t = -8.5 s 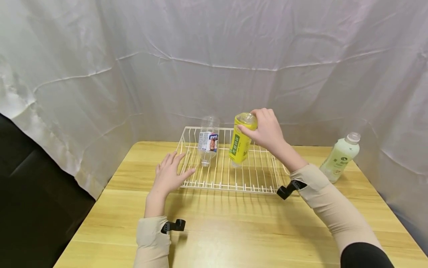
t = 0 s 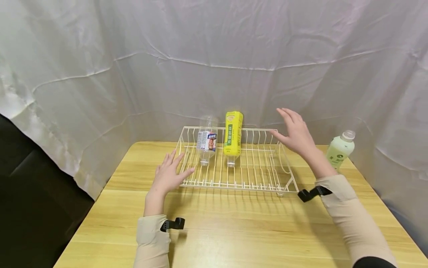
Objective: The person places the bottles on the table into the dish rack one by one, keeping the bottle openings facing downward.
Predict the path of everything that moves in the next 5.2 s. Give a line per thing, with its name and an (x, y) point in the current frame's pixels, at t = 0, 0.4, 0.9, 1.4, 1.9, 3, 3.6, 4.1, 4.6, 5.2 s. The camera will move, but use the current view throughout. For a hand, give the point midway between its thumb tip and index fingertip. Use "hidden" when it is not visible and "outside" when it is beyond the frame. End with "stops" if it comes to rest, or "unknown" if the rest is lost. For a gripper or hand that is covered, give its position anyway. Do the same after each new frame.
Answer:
pale green plastic bottle: (337, 156) (337, 156) (337, 156) (337, 156) (337, 156) (326, 153) (316, 145) (297, 147) (271, 155) (253, 164)

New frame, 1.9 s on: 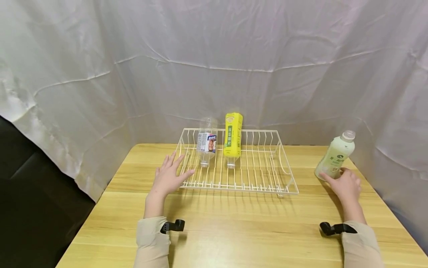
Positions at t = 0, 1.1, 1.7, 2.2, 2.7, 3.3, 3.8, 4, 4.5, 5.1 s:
pale green plastic bottle: (335, 156) (326, 154) (316, 146) (296, 147) (271, 156) (253, 164) (249, 167) (249, 167) (252, 165) (255, 166)
right hand: (333, 171) (326, 167) (322, 155) (313, 153) (294, 158) (278, 164) (274, 165) (275, 164) (283, 157) (287, 156)

